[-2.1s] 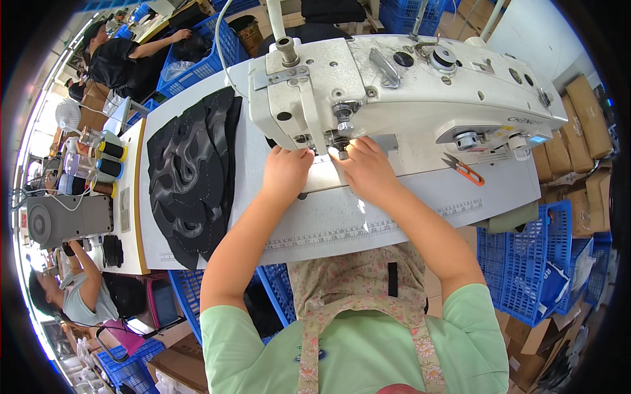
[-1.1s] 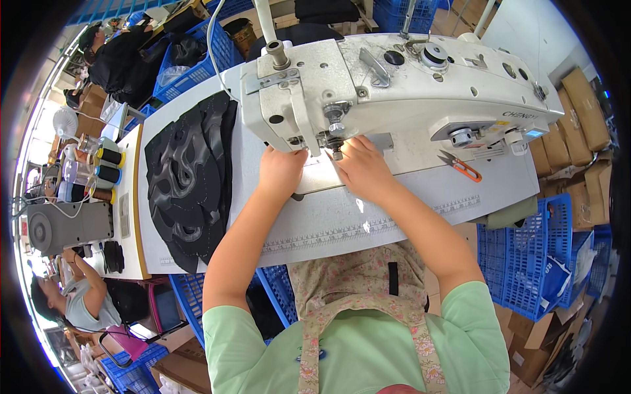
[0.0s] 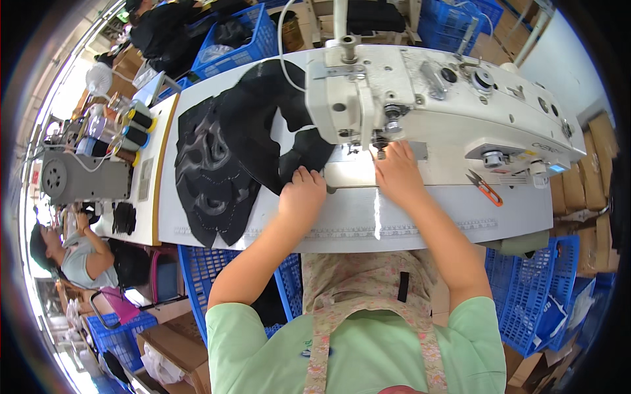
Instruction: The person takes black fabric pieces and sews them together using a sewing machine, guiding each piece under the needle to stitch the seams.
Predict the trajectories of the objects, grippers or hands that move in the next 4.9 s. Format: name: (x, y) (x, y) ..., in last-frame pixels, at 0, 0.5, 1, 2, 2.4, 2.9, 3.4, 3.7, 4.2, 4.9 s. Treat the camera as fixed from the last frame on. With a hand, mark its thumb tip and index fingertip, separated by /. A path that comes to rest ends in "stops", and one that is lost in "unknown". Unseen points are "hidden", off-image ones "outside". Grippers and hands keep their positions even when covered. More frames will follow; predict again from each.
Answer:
black fabric shoe upper: (271, 123) (281, 167) (248, 302) (220, 288) stops
black fabric shoe upper: (212, 177) (212, 177) (212, 177) (225, 171) (225, 162) (219, 162) (219, 161) (219, 159) (280, 77) (333, 147)
left hand: (309, 187)/(310, 172) (305, 227)/(305, 205) (256, 279)/(254, 273) (203, 193)/(192, 194) (222, 182)/(195, 181) (214, 179)/(196, 176) (209, 175)/(193, 172) (200, 157)/(186, 145) (307, 98)/(297, 89) (337, 134)/(334, 121)
right hand: (378, 168)/(381, 166) (379, 166)/(377, 157) (387, 157)/(377, 141) (381, 162)/(376, 148) (381, 163)/(378, 152) (378, 164)/(377, 154) (378, 164)/(377, 156) (373, 165)/(370, 155) (376, 165)/(378, 149) (375, 161)/(378, 159)

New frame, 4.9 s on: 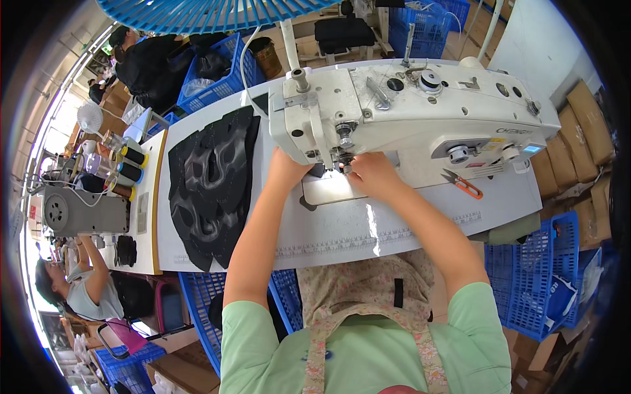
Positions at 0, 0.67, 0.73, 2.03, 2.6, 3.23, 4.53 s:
black fabric shoe upper: (312, 167) (316, 174) (316, 174) (319, 173) (319, 172) (322, 173) (255, 99)
left hand: (314, 155)/(310, 142) (317, 175)/(310, 162) (317, 175)/(310, 161) (319, 174)/(310, 161) (319, 174)/(313, 161) (318, 164)/(313, 152) (310, 163)/(307, 154)

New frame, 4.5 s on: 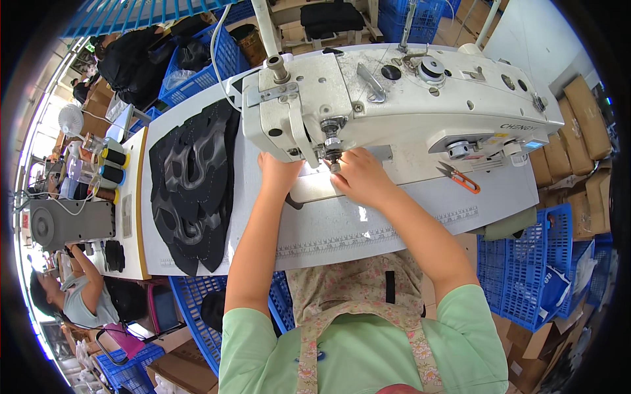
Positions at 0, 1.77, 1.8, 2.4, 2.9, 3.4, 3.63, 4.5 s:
black fabric shoe upper: (237, 89) (245, 58) (244, 56) (289, 52) (294, 112) (312, 172) (315, 180) (311, 171)
left hand: (296, 155)/(293, 146) (215, 56)/(217, 49) (214, 55)/(216, 49) (241, 54)/(244, 40) (263, 124)/(257, 108) (269, 189)/(292, 165) (275, 189)/(294, 170) (304, 203)/(310, 185)
right hand: (337, 177)/(335, 164) (345, 115)/(346, 104) (342, 114)/(343, 103) (350, 102)/(349, 90) (358, 106)/(355, 94) (376, 171)/(357, 155) (355, 190)/(339, 180) (346, 190)/(344, 180)

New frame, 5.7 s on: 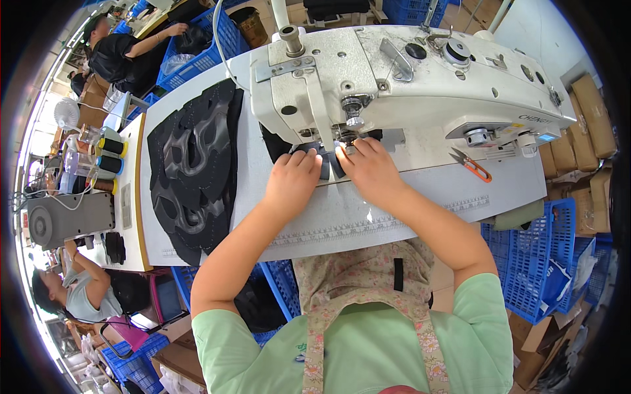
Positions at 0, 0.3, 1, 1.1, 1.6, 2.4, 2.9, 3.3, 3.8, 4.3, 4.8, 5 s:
black fabric shoe upper: (323, 160) (324, 160) (326, 159) (325, 158) (325, 157) (319, 148) (302, 28) stops
left hand: (309, 177)/(317, 158) (310, 177)/(317, 158) (313, 175)/(316, 158) (312, 174)/(316, 157) (312, 174)/(321, 157) (314, 167)/(316, 160) (308, 158)/(309, 151) (308, 149)/(305, 149) stops
right hand: (351, 169)/(349, 163) (354, 169)/(342, 151) (351, 168)/(348, 161) (350, 169)/(347, 162) (351, 167)/(347, 158) (355, 165)/(339, 154) (355, 161)/(344, 156) (355, 156)/(343, 148) (354, 155)/(345, 149) stops

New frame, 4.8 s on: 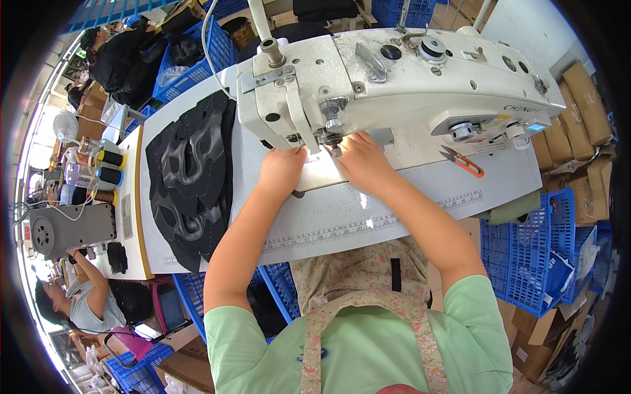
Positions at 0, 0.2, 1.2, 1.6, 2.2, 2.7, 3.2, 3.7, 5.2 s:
black fabric shoe upper: (286, 34) (287, 34) (257, 209) (216, 308) (214, 295) stops
black fabric shoe upper: (187, 205) (187, 205) (187, 205) (187, 205) (187, 205) (192, 186) (209, 135) (237, 90) (301, 155)
left hand: (299, 156)/(297, 155) (298, 157)/(296, 155) (286, 256)/(282, 238) (237, 309)/(236, 304) (156, 259)/(153, 253) (175, 174)/(177, 170) (254, 122)/(248, 114) (288, 102)/(293, 97) (302, 155)/(296, 144)
right hand: (342, 159)/(339, 156) (341, 158)/(337, 154) (345, 151)/(342, 145) (352, 146)/(338, 136) (351, 149)/(339, 139) (344, 152)/(341, 147) (339, 153)/(341, 149) (348, 131)/(346, 123) (347, 162)/(336, 155)

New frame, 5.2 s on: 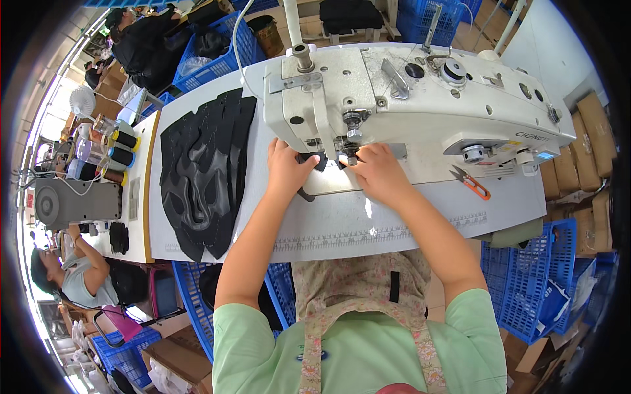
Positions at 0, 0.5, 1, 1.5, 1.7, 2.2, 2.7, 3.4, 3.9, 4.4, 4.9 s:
left hand: (316, 160)/(311, 148) (316, 160)/(310, 151) (318, 162)/(313, 152) (319, 162)/(313, 150) (319, 161)/(312, 147) (317, 155)/(312, 140) (315, 150)/(312, 138) (316, 149)/(313, 138) (316, 151)/(311, 139) (306, 140)/(306, 132) (270, 91)/(266, 85)

